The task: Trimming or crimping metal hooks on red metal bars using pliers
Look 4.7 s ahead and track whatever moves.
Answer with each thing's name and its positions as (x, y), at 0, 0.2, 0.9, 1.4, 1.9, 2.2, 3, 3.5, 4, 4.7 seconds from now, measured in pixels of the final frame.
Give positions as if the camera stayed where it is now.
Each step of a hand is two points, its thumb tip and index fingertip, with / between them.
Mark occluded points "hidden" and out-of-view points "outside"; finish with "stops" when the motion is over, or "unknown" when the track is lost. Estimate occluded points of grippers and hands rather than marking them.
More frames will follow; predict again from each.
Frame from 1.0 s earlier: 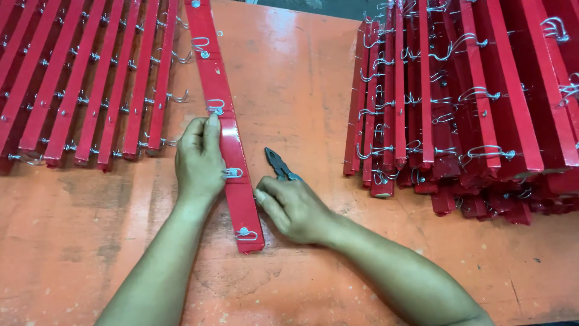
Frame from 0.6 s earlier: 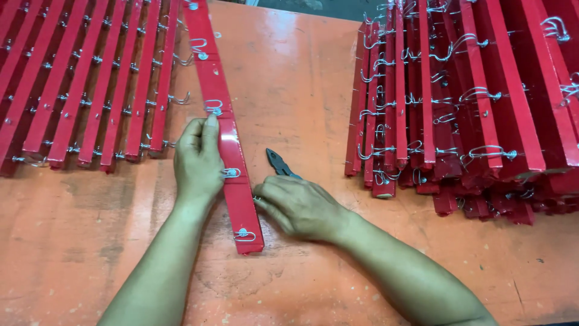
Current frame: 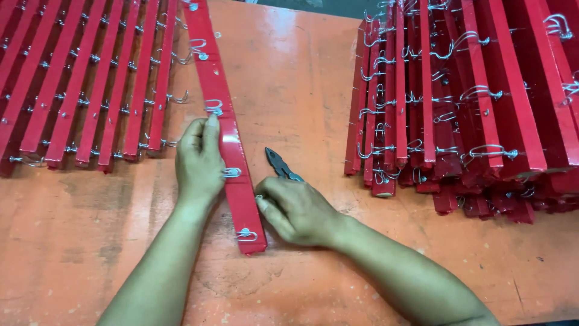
right hand: (258, 201)/(259, 199) (262, 204)/(260, 200) (270, 203)/(257, 197) (261, 195)/(263, 210) (259, 196)/(256, 194) (257, 202)/(256, 202) (261, 190)/(263, 202) (261, 194)/(258, 193) (257, 195)/(261, 209) (268, 209)/(257, 196)

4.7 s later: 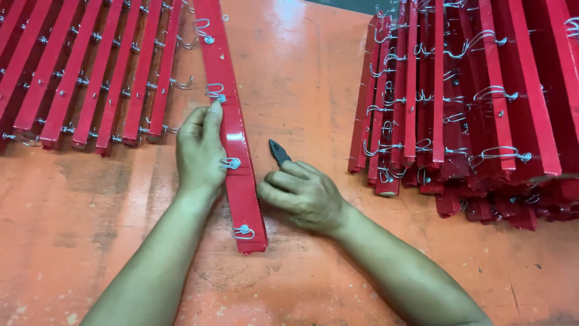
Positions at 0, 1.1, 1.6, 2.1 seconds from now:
right hand: (270, 202)/(259, 187) (270, 180)/(268, 191) stops

